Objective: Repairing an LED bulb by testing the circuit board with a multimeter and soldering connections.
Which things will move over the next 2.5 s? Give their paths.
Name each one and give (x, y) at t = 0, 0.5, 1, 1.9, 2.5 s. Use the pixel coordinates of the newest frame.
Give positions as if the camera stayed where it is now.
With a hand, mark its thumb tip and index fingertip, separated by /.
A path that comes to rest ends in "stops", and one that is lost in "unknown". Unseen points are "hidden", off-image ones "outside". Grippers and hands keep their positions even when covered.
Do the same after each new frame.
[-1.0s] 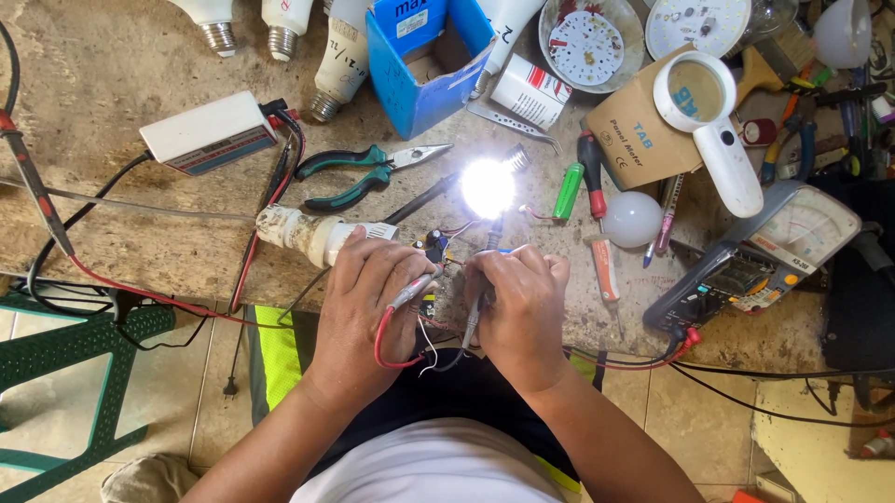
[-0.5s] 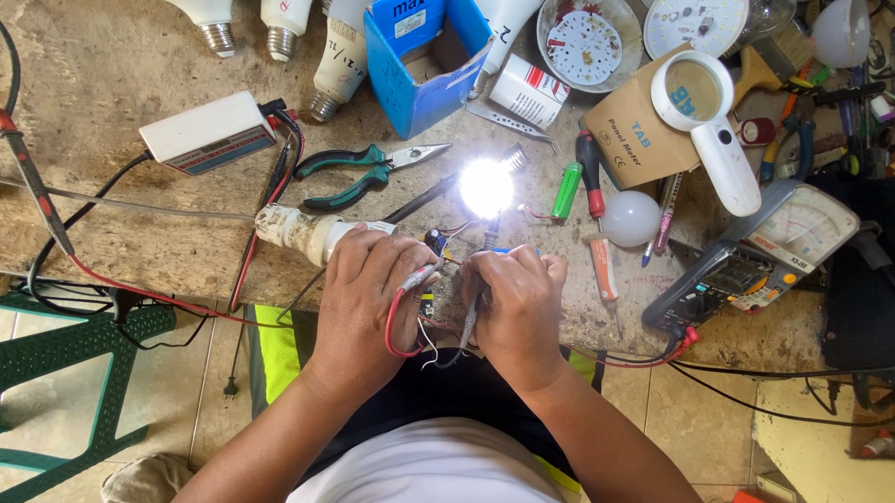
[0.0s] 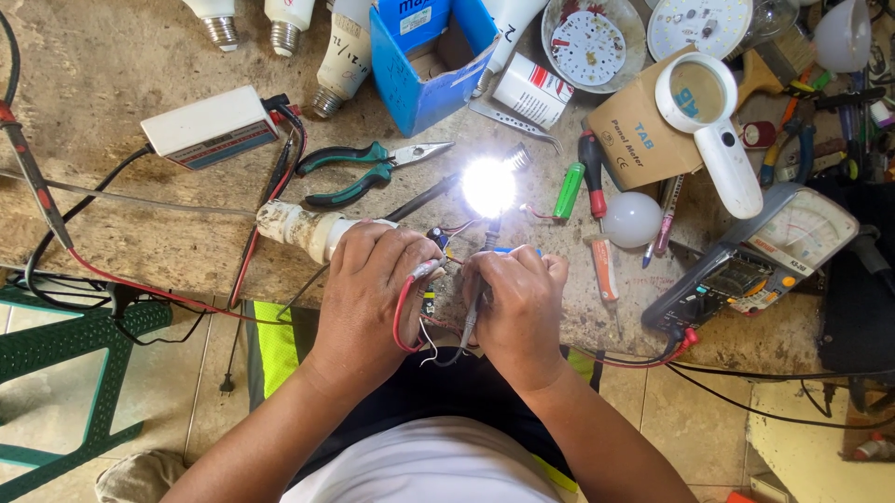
gray multimeter probe with black lead: (471, 316) (470, 317) (497, 336) (495, 309) (490, 284)
right hand: (469, 272)/(470, 280) (467, 270)/(468, 282) (470, 319)/(473, 309) (475, 298)/(472, 287) (473, 283)/(476, 277)

